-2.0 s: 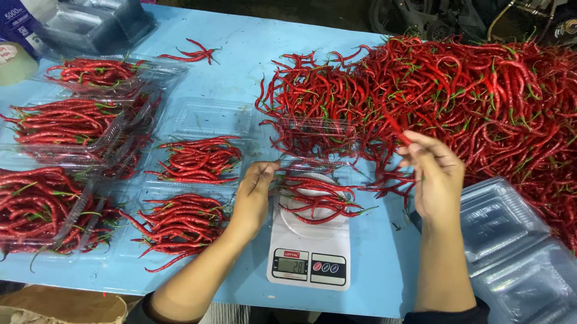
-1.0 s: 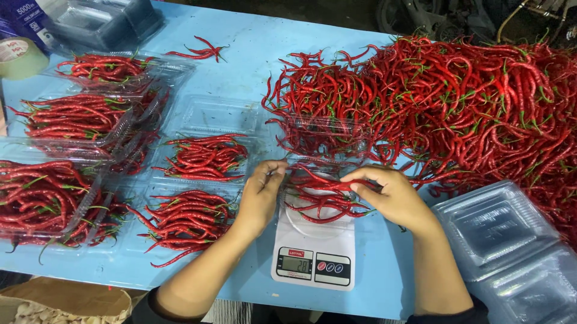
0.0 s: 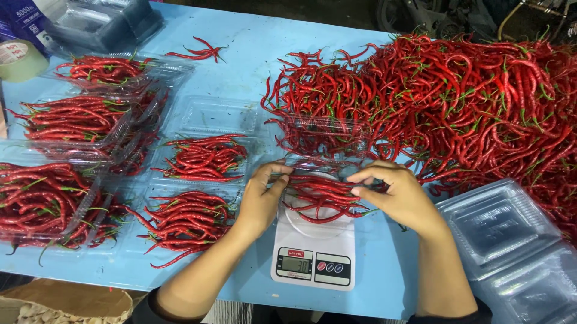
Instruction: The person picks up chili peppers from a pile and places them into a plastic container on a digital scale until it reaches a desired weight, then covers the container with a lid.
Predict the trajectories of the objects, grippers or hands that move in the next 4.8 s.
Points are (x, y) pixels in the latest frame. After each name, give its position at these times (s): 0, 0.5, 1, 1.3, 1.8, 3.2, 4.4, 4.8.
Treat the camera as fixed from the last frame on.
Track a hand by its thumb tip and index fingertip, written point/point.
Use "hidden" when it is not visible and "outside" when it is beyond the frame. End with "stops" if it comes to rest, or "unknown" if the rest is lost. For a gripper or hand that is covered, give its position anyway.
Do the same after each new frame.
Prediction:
red chili pepper: hidden hidden hidden (404, 147) (318, 180) hidden hidden hidden
red chili pepper: hidden hidden hidden hidden hidden (382, 167) (329, 192) hidden
left hand: (284, 176)/(291, 170) (283, 177)/(289, 165) (282, 177)/(287, 164) (282, 176)/(287, 163) (283, 177)/(287, 164) (301, 188)/(295, 197) (305, 194)/(305, 189) (316, 216)/(317, 212)
right hand: (355, 193)/(350, 182) (402, 165)/(391, 154) (388, 181)/(381, 179) (420, 149)/(411, 141) (334, 184)/(329, 177) (386, 173)/(389, 168) (347, 198)/(341, 194) (402, 166)/(396, 160)

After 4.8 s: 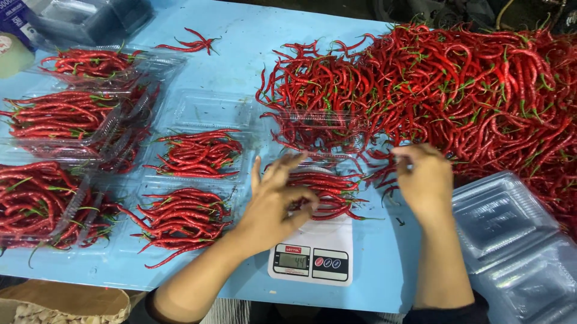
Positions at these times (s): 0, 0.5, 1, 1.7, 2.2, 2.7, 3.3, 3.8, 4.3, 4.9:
curved red chili pepper: (380, 155) (379, 152) (332, 187) (369, 167) (367, 181) (327, 198) (320, 195) hidden hidden hidden
left hand: (313, 211)/(314, 207) (282, 176)/(282, 156) (277, 177)/(278, 158) (289, 182)/(282, 155) (288, 182)/(283, 157) (292, 185)/(284, 157) (298, 190)/(287, 160) (307, 214)/(307, 200) (314, 219)/(318, 209) (277, 171)/(273, 154)
right hand: (401, 159)/(394, 153) (388, 157)/(385, 154) (345, 194)/(340, 188) (358, 173)/(354, 159) (366, 174)/(359, 160) (345, 203)/(338, 190) (336, 190)/(330, 187) (358, 196)/(351, 191) (391, 181)/(382, 176) (392, 185)/(388, 177)

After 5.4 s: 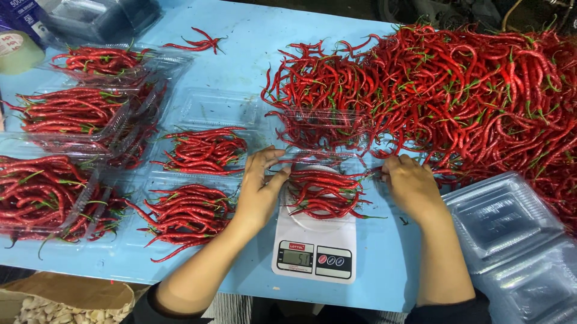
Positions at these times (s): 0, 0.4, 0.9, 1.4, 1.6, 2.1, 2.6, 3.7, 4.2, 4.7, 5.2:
small red chili pepper: (382, 170) (406, 146) (359, 179) (307, 207) (305, 208) (310, 210) hidden hidden hidden hidden hidden
left hand: (287, 170)/(283, 155) (286, 176)/(280, 152) (284, 178)/(280, 152) (281, 180)/(280, 153) (282, 180)/(280, 152) (279, 181)/(281, 152) (305, 207)/(315, 195) (294, 183)/(303, 179) stops
right hand: (387, 179)/(387, 173) (405, 148)/(407, 144) (368, 167)/(373, 158) (310, 208)/(317, 199) (309, 206)/(312, 202) (329, 212)/(321, 203) (350, 214)/(344, 207) (382, 177)/(378, 173) (379, 179)/(378, 174) (374, 180)/(373, 169) (380, 180)/(376, 173)

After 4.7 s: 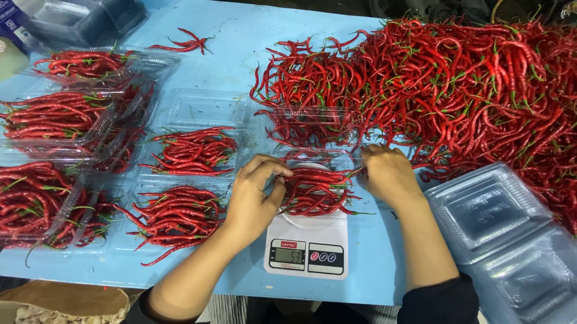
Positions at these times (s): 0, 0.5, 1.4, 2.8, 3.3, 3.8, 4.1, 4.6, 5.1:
bunch of long red chili peppers: hidden hidden (444, 128) (436, 138) (410, 138) (429, 136) (358, 152) (370, 148) (375, 146)
left hand: (279, 181)/(290, 176) (278, 183)/(290, 178) (266, 177)/(266, 153) (276, 177)/(270, 151) (278, 178)/(273, 152) (281, 179)/(278, 155) (272, 171)/(274, 151) (288, 183)/(291, 175) (282, 191)/(285, 182)
right hand: (364, 175)/(363, 164) (370, 175)/(365, 168) (450, 126)/(450, 121) (455, 132)/(455, 128) (425, 135)/(418, 131) (455, 139)/(460, 140) (369, 152)/(373, 150) (375, 148)/(378, 142) (384, 144)/(388, 138)

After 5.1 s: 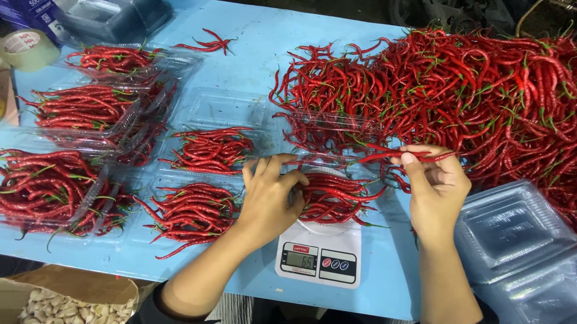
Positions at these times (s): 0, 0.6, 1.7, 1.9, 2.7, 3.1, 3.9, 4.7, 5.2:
bunch of long red chili peppers: (397, 155) (391, 156) (348, 183) (345, 179) (340, 188) (340, 188) hidden hidden hidden
long red chili pepper: hidden hidden hidden hidden hidden hidden (428, 150) (330, 174) (329, 178)
left hand: (298, 194)/(302, 185) (297, 188)/(300, 180) (308, 195)/(306, 189) (309, 194)/(306, 184) (294, 179)/(298, 173) (292, 178)/(299, 173) (295, 179)/(303, 171) (295, 178)/(301, 171) (295, 176)/(303, 163)
right hand: (406, 154)/(410, 148) (402, 159)/(405, 154) (362, 182)/(359, 169) (369, 174)/(365, 166) (412, 161)/(406, 152) (395, 182)/(391, 164) (464, 154)/(468, 156) (361, 177)/(359, 173) (363, 178)/(358, 175)

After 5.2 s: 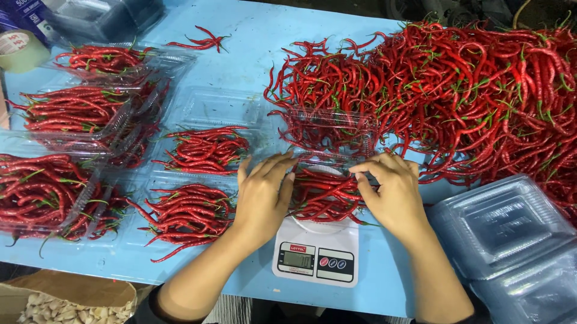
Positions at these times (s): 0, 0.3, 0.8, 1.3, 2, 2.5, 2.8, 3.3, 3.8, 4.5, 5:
red chili pepper: hidden hidden hidden (405, 143) (327, 195) hidden hidden hidden hidden hidden hidden
left hand: (291, 175)/(299, 162) (289, 175)/(294, 156) (287, 174)/(291, 157) (287, 174)/(292, 160) (313, 200)/(311, 194) (309, 190)/(307, 182) (306, 188)/(306, 180) stops
right hand: (359, 175)/(354, 172) (390, 166)/(381, 158) (385, 177)/(391, 176) (404, 161)/(408, 159) (339, 197)/(337, 195) (363, 167)/(360, 160) (389, 122)/(393, 109) (368, 92)/(385, 78) (394, 96)/(397, 92) (380, 100)/(392, 90) (384, 109)/(392, 99)

